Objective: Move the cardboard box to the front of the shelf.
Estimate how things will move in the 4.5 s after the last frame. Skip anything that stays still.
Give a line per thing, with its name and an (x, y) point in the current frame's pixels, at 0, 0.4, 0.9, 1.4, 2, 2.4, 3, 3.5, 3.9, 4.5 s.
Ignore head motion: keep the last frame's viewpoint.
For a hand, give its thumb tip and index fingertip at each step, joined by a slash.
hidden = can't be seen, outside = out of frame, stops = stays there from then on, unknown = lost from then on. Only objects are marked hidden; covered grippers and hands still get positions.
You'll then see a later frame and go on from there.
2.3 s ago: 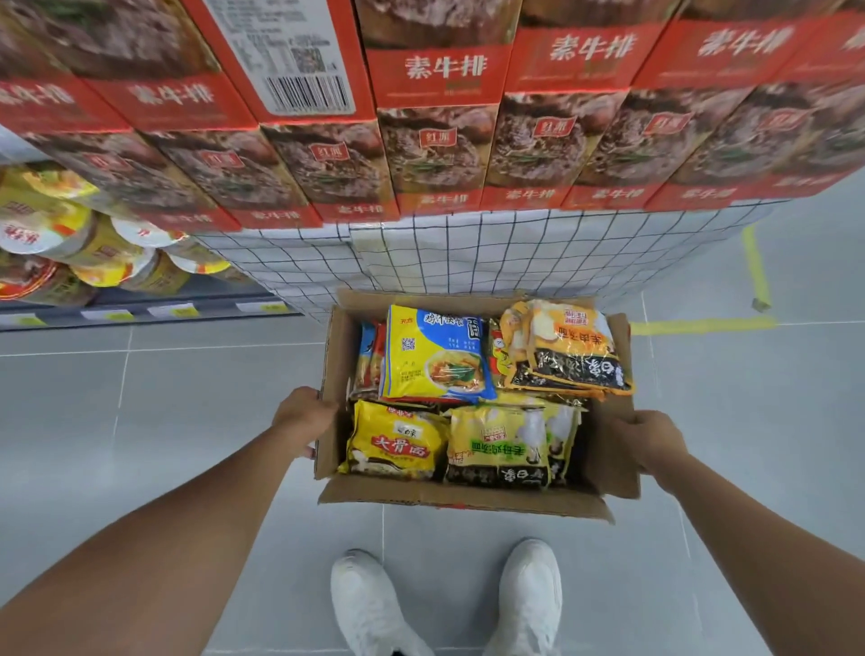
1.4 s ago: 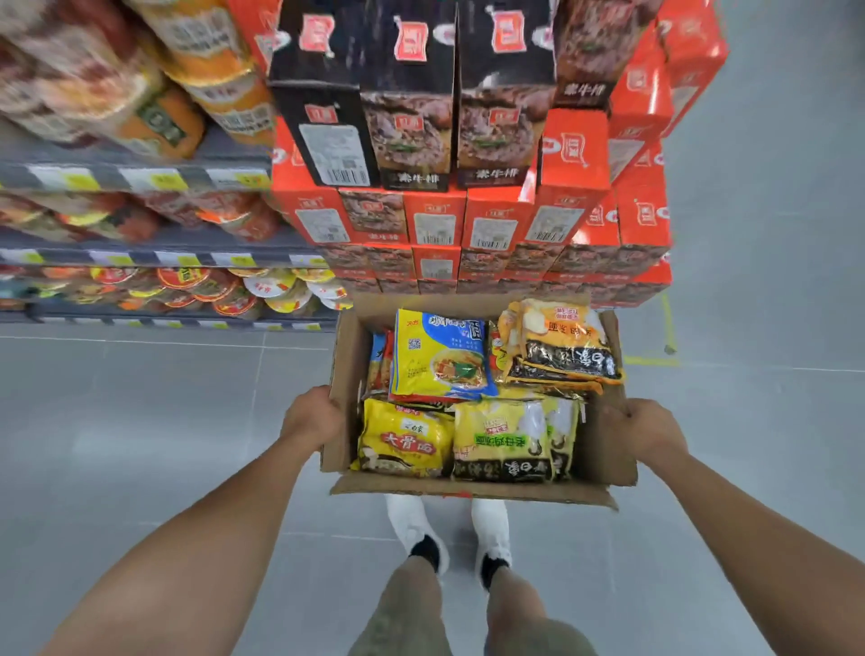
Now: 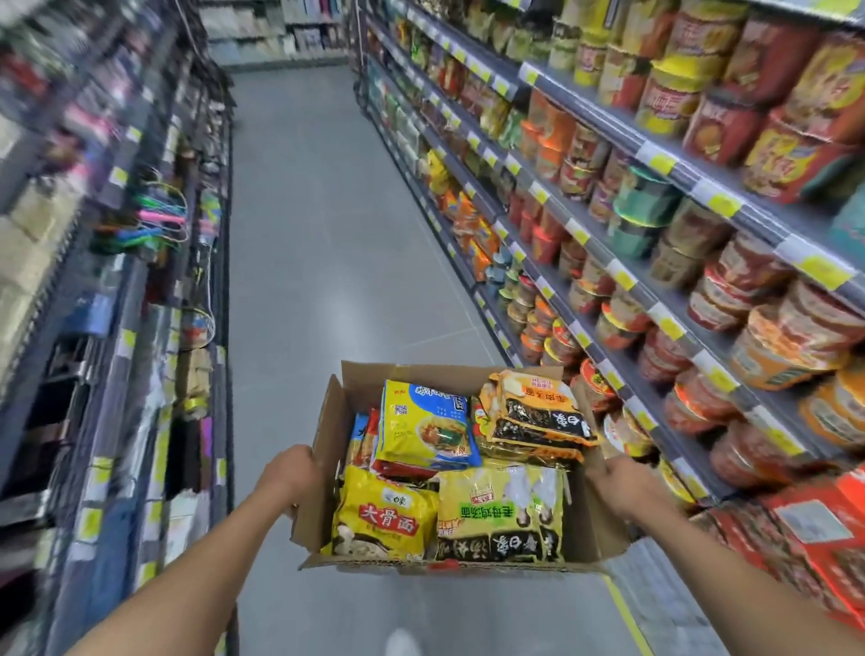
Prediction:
open cardboard box: (457, 468) (427, 405) (418, 325) (373, 270) (338, 216) (325, 187) (332, 155) (369, 154) (385, 172) (405, 220)
left hand: (314, 461)/(309, 470) (300, 404)/(295, 414) (312, 332)/(311, 339) (281, 276)/(280, 286) (258, 216)/(255, 225) (254, 187)/(252, 196) (269, 137)/(268, 142) (327, 125)/(325, 128) (363, 142)/(359, 144) (393, 189)/(390, 192)
right hand: (589, 460)/(604, 491) (538, 379)/(547, 404) (504, 289)/(515, 298) (444, 232)/(454, 240) (396, 185)/(401, 188) (377, 157)/(381, 160) (379, 142)/(385, 149) (408, 149)/(405, 163) (412, 169)/(405, 180) (423, 228)/(414, 228)

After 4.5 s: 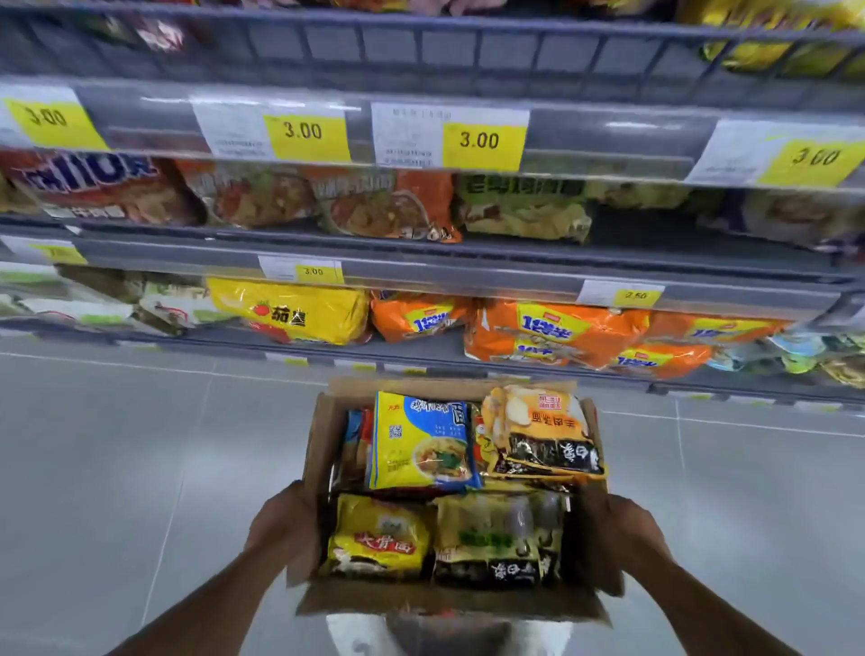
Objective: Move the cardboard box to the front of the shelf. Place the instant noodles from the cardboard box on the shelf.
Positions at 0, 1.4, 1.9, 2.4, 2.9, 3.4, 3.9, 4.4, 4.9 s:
orange and black noodle packet: (546, 429) (530, 429) (540, 431) (551, 441) (741, 534) hidden hidden hidden hidden
left hand: (306, 491)/(310, 507) (515, 426)/(480, 427) (526, 442)/(515, 440) (538, 513)/(513, 492) (609, 431)/(514, 320) unknown
right hand: (594, 493)/(596, 527) (528, 449)/(526, 456) (532, 428)/(521, 450) (542, 452)/(531, 458) (777, 622)/(632, 387) unknown

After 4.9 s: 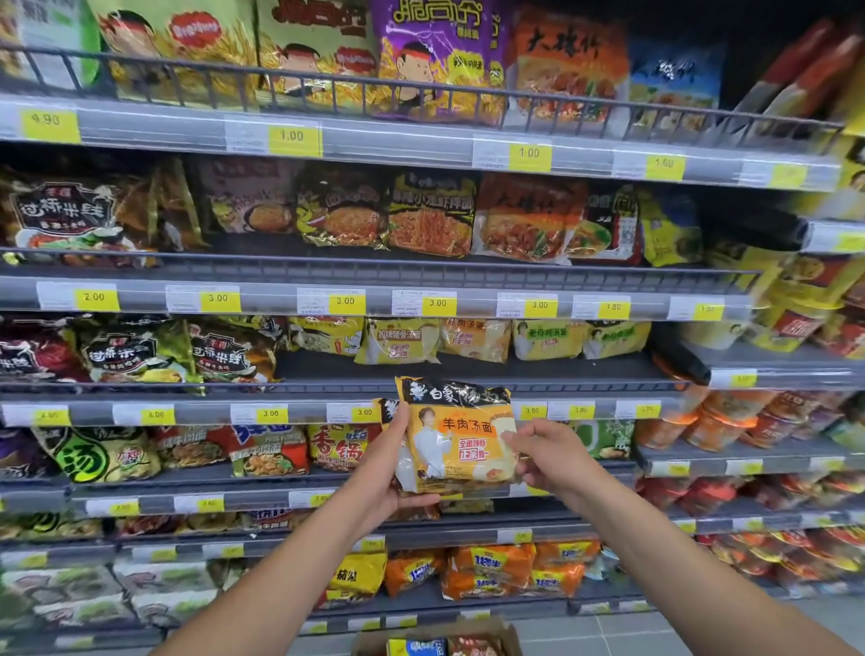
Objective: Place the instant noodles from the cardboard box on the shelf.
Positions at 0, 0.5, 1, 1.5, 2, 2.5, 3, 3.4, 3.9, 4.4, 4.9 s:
orange and black noodle packet: (459, 431) (492, 349) (478, 348) hidden hidden hidden hidden hidden hidden hidden hidden
orange and black noodle packet: (453, 484) (425, 438) (431, 415) (478, 353) stops
left hand: (413, 404)/(428, 423) (403, 448)/(409, 446) (412, 431)/(408, 424) (465, 349)/(441, 345) (454, 368)/(448, 358) (448, 369)/(440, 353) (442, 423)/(417, 373) (407, 487)/(386, 443) (405, 618)/(385, 591) outside/(396, 652) outside
right hand: (502, 434)/(511, 444) (533, 351)/(532, 352) (509, 357)/(507, 355) (503, 367)/(516, 345) (495, 381)/(494, 358) (497, 394)/(494, 362) (477, 429)/(495, 379) (466, 492)/(482, 446) (499, 595)/(504, 561) outside/(477, 648) outside

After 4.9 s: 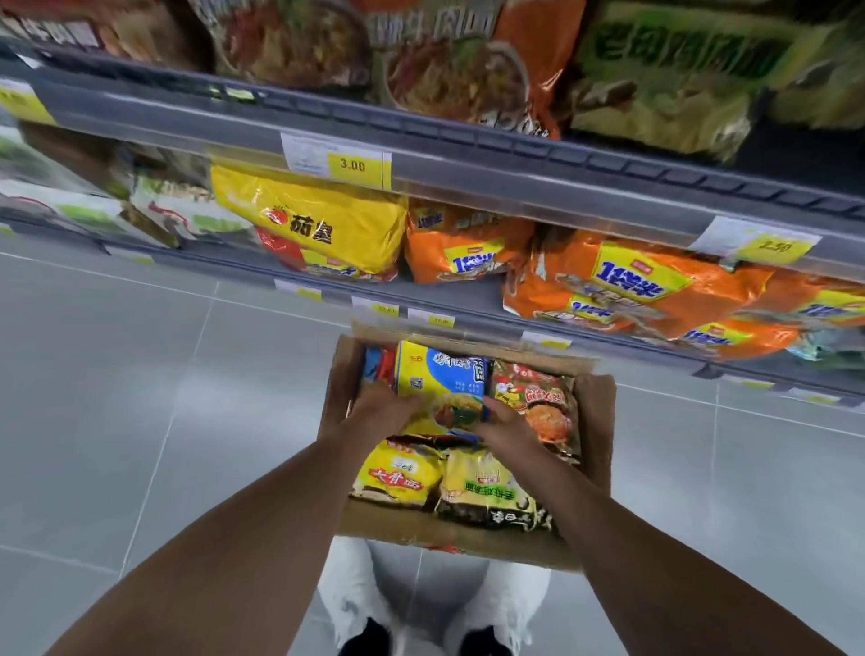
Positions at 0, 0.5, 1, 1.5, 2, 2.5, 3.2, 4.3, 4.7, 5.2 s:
blue and yellow noodle packet: (442, 390) (448, 385) (442, 397) (656, 286) hidden hidden hidden hidden hidden hidden
left hand: (435, 393)/(402, 390) (442, 400)/(432, 389) (414, 420)/(414, 388) unknown
right hand: (478, 432)/(486, 403) (476, 426)/(483, 405) (482, 426)/(480, 410) outside/(849, 340) unknown

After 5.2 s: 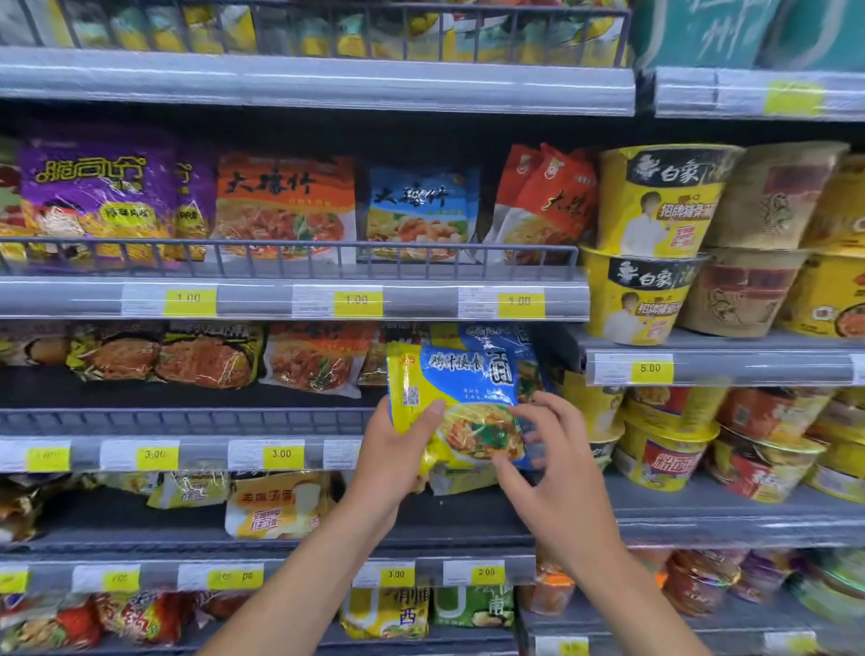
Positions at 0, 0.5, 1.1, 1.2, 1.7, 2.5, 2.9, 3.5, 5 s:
blue and yellow noodle packet: (457, 407) (480, 363) (492, 359) (492, 359) (496, 359) (506, 362) stops
left hand: (441, 392)/(427, 383) (470, 390)/(442, 341) (481, 391)/(468, 391) (482, 389)/(466, 394) (477, 398)/(465, 387) (237, 541)/(246, 481) outside/(51, 650) outside outside
right hand: (494, 456)/(504, 413) (530, 402)/(519, 390) (492, 418)/(494, 402) (491, 417)/(493, 402) (490, 412)/(493, 398) (316, 527)/(329, 465) outside/(175, 616) outside outside

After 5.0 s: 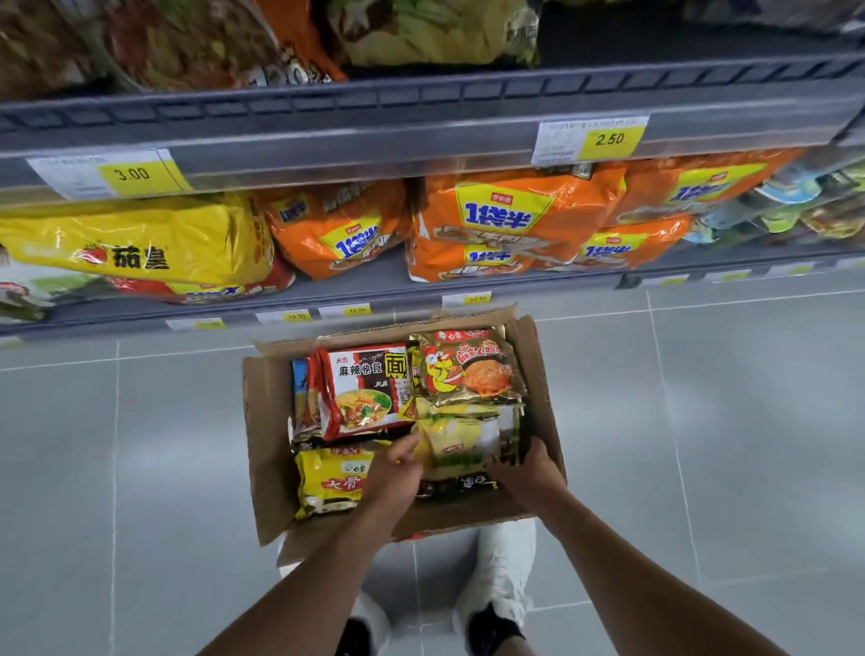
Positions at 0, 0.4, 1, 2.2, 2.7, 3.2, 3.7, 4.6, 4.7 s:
left hand: (414, 470)/(420, 430) (437, 464)/(420, 421) (432, 486)/(405, 443) unknown
right hand: (487, 459)/(524, 445) (477, 460)/(507, 432) (498, 463)/(493, 458) unknown

